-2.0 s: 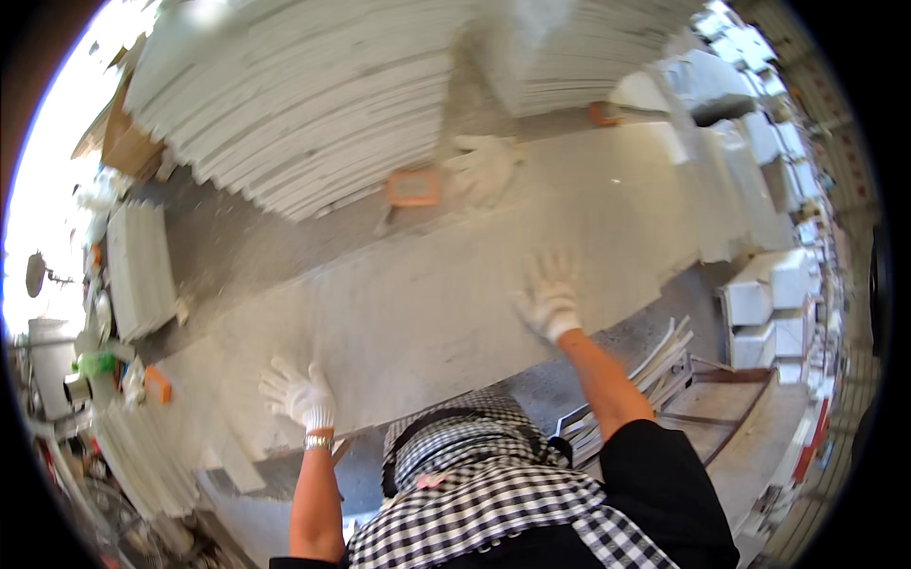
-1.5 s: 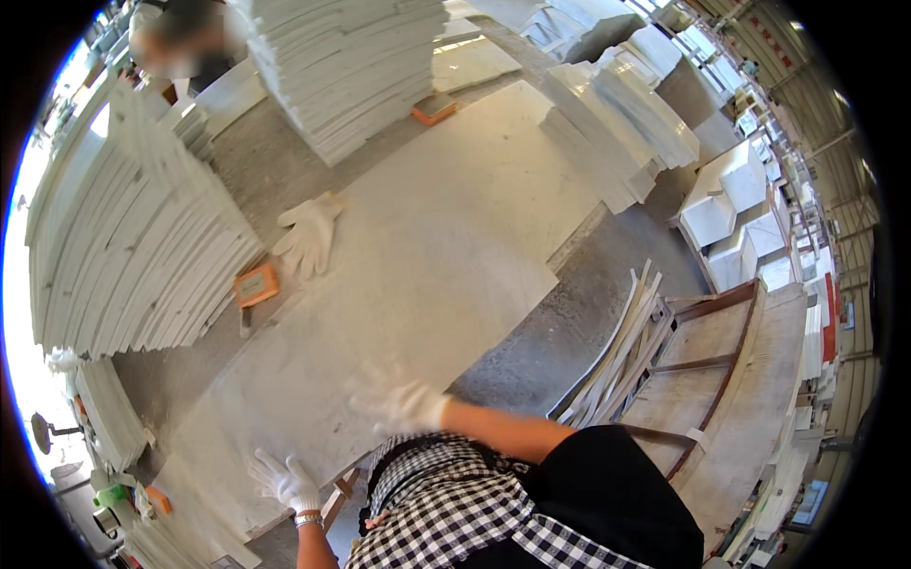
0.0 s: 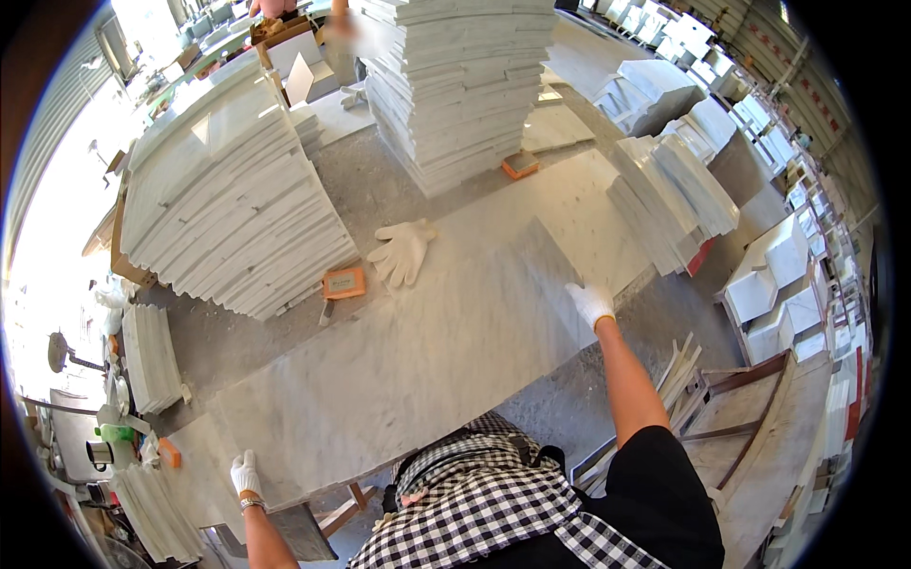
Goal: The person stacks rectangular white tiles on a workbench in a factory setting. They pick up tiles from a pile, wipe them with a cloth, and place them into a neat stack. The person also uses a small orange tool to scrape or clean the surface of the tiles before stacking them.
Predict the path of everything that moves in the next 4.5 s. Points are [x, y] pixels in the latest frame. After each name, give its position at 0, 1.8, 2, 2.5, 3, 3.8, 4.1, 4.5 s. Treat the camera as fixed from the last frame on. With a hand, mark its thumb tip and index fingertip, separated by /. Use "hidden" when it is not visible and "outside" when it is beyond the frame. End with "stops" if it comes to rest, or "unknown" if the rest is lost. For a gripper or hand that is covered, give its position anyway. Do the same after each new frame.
pair of white marble tiles: [548, 284] [239, 431] [199, 383] [199, 303] [211, 300] stops
left hand: [250, 423]/[241, 430] [217, 430]/[235, 424] [183, 371]/[198, 372] [189, 275]/[197, 287] [242, 316]/[209, 305] [237, 312]/[207, 299] [194, 270]/[179, 262] [171, 229]/[173, 232]
right hand: [565, 280]/[579, 280] [269, 441]/[271, 399] [302, 401]/[296, 360] [308, 406]/[306, 361] stops

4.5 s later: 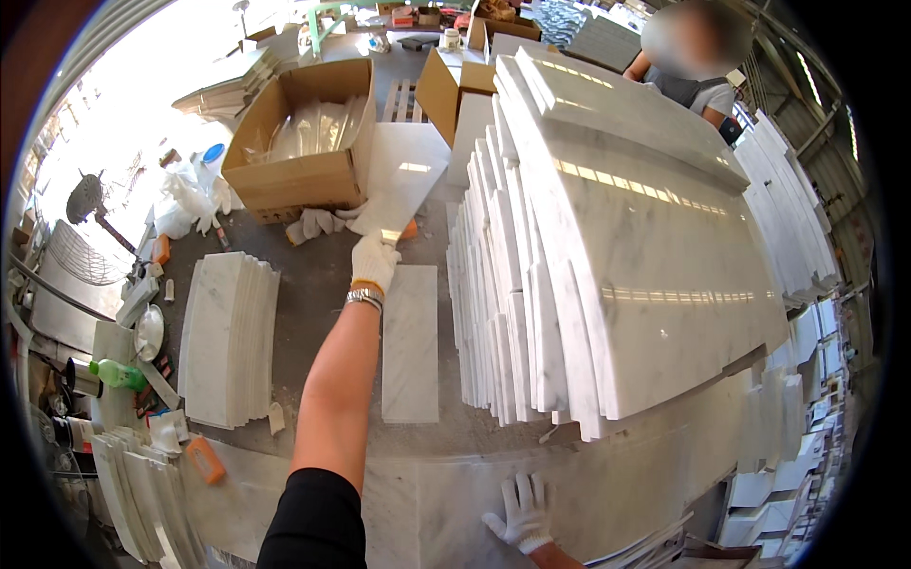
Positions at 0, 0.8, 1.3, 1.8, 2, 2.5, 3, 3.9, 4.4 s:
pair of white marble tiles: [410, 343] [410, 337] [413, 342] [416, 333] [412, 364] stops
white marble tile: hidden hidden hidden hidden hidden hidden [468, 541] [480, 551] outside
white marble tile: hidden hidden hidden hidden hidden [676, 476] [670, 473] [631, 522] [582, 544]
left hand: [408, 207]/[410, 216] [443, 369]/[384, 335] [449, 369]/[380, 340] [458, 370]/[396, 338] [429, 458]/[386, 431] [462, 553]/[420, 539] [471, 552]/[433, 540] [466, 549]/[459, 545] outside/[542, 547]
right hand: [477, 514]/[503, 476] [480, 515]/[503, 478] [483, 513]/[506, 476] [481, 513]/[503, 472] [482, 508]/[506, 470] [581, 531]/[583, 507] [688, 467]/[695, 460] [647, 518]/[629, 520] [605, 555]/[595, 550]

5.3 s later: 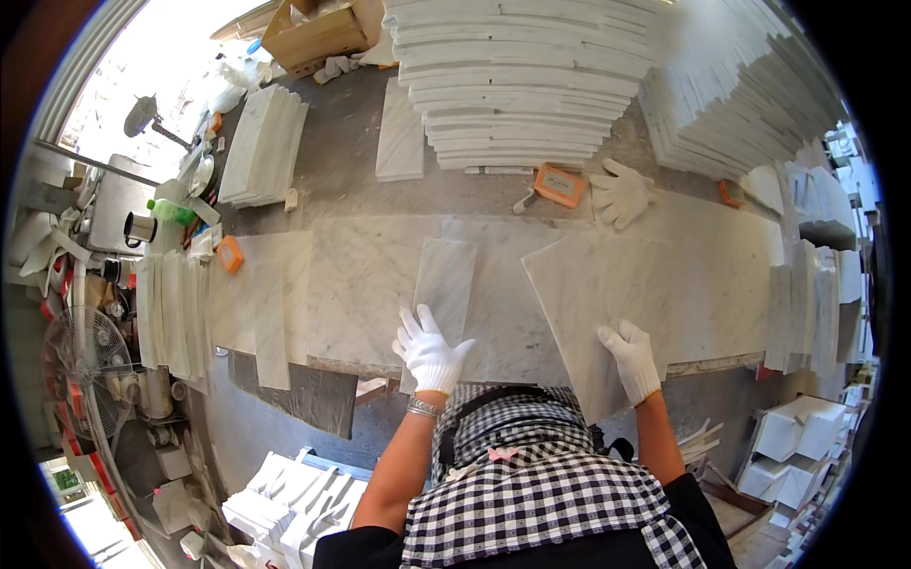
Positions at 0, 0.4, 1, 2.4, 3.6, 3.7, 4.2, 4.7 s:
white marble tile: [441, 306] [442, 309] [391, 278] hidden hidden hidden hidden hidden
white marble tile: [581, 324] [568, 323] [429, 291] [353, 118] [357, 145] stops
white marble tile: hidden hidden hidden hidden [454, 276] [454, 276] [463, 292] [474, 298]
left hand: [469, 337]/[416, 294] [480, 318]/[430, 280] [387, 290]/[435, 281] [353, 79]/[353, 81] [410, 275]/[394, 230] [423, 315]/[406, 270] [490, 358]/[452, 307] [498, 345]/[454, 302]
right hand: [601, 329]/[605, 341] [589, 324]/[592, 338] [448, 302]/[473, 282] [444, 289]/[479, 246] [449, 282]/[476, 245] [467, 294]/[488, 254] [640, 332]/[668, 318] [652, 335]/[668, 320]

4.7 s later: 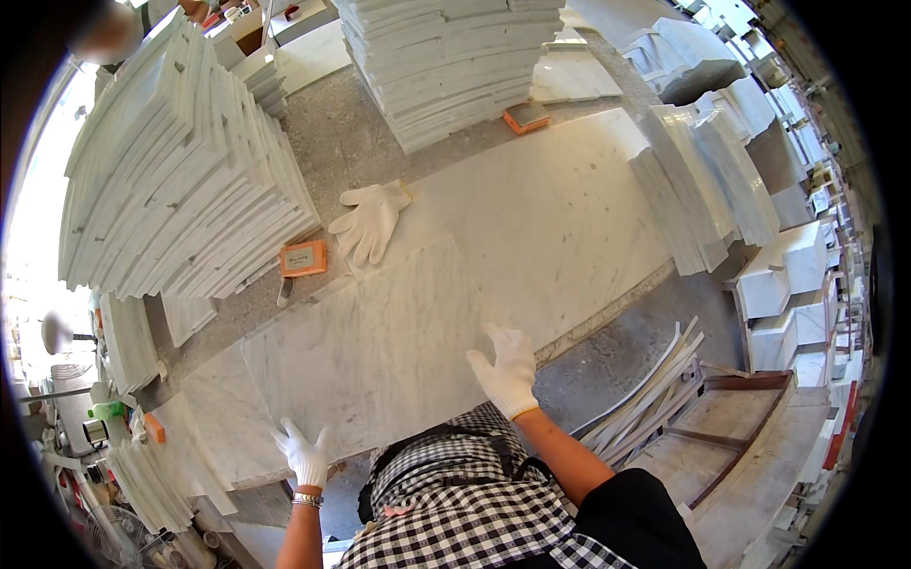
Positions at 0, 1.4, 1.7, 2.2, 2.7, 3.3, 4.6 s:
orange sanding block: [302, 257] [302, 257] [302, 257] [299, 256] [274, 305] [216, 327] [269, 371]
white marble tile: [289, 398] [319, 419] [296, 423] [303, 420] [315, 412] [311, 414] [308, 417]
left hand: [330, 426]/[278, 408] [289, 425]/[310, 417] [266, 429]/[287, 422] [263, 429]/[292, 422] [283, 428]/[307, 427] [276, 428]/[303, 427] [269, 429]/[298, 424]
right hand: [471, 350]/[490, 319] [273, 402]/[256, 350] [281, 382]/[265, 348] [302, 269]/[297, 230] [258, 290]/[270, 317] [204, 333]/[218, 328] [255, 395]/[255, 354]

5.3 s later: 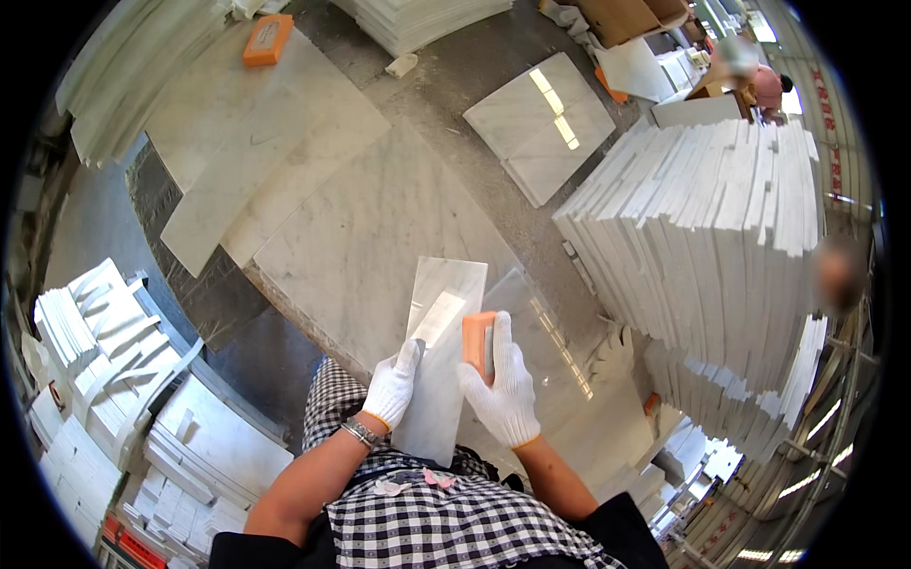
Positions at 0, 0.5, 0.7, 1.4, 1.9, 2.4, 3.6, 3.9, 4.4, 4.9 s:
orange sanding block: [480, 344] [491, 278] [491, 296] [586, 295] [586, 295] [586, 295] [582, 287] [523, 310] [471, 298] [472, 279]
white marble tile: [440, 358] [436, 356] [437, 356] [436, 354] [439, 349] [442, 379] [419, 335] stops
left hand: [414, 330]/[427, 352] [415, 333]/[422, 365] [416, 332]/[425, 366] [414, 322]/[430, 354] [409, 349]/[404, 375] [422, 368]/[406, 394] [410, 312]/[390, 347] [406, 308]/[391, 346] stops
right hand: [468, 346]/[505, 293] [476, 323]/[516, 276] [483, 313]/[521, 269] [488, 329]/[482, 286] [500, 393]/[529, 357] [523, 368]/[547, 317] [580, 302]/[602, 269] [525, 310]/[550, 277] [468, 300]/[494, 266] [468, 293]/[492, 260]

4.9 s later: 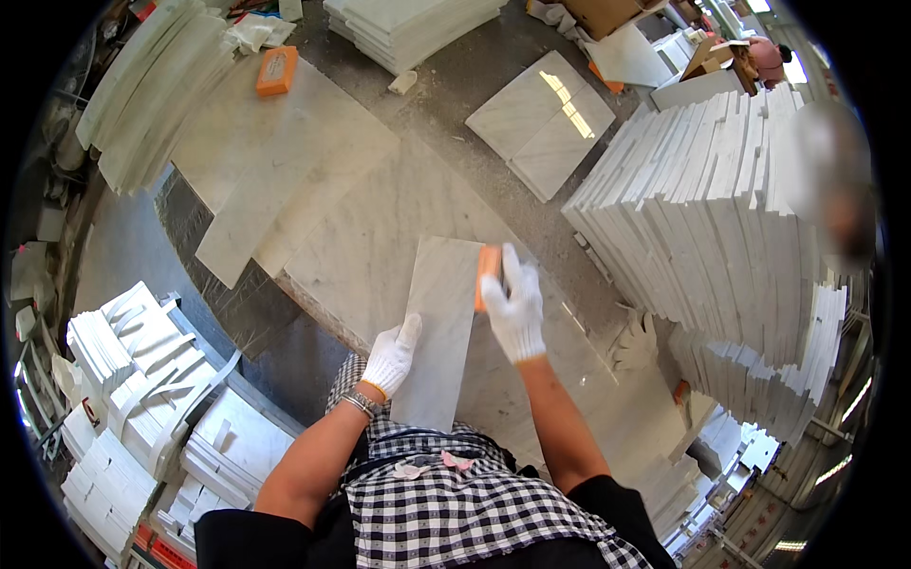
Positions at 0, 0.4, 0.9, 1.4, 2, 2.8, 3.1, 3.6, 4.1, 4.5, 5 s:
orange sanding block: [488, 275] [489, 271] [489, 286] [484, 306] [483, 301] [500, 332] [491, 277] [560, 271] [583, 276] stops
white marble tile: [437, 331] [436, 333] [439, 331] [439, 332] [439, 331] [440, 332] [436, 332] [437, 328] [443, 335] [460, 360] [544, 402]
left hand: [423, 305]/[418, 340] [424, 304]/[417, 338] [423, 305]/[417, 337] [424, 304]/[415, 342] [425, 304]/[416, 340] [426, 304]/[418, 340] [426, 302]/[417, 342] [429, 303]/[417, 342] [442, 302]/[433, 319] [473, 319]/[450, 356] [550, 385]/[530, 401]
right hand: [484, 288]/[505, 255] [483, 285]/[507, 248] [491, 289]/[504, 258] [485, 286]/[499, 255] [482, 286]/[505, 250] [502, 346]/[499, 307] [487, 289]/[505, 252] [560, 278]/[584, 255] [561, 420]/[581, 418] [569, 426]/[567, 415] [581, 407]/[567, 390]

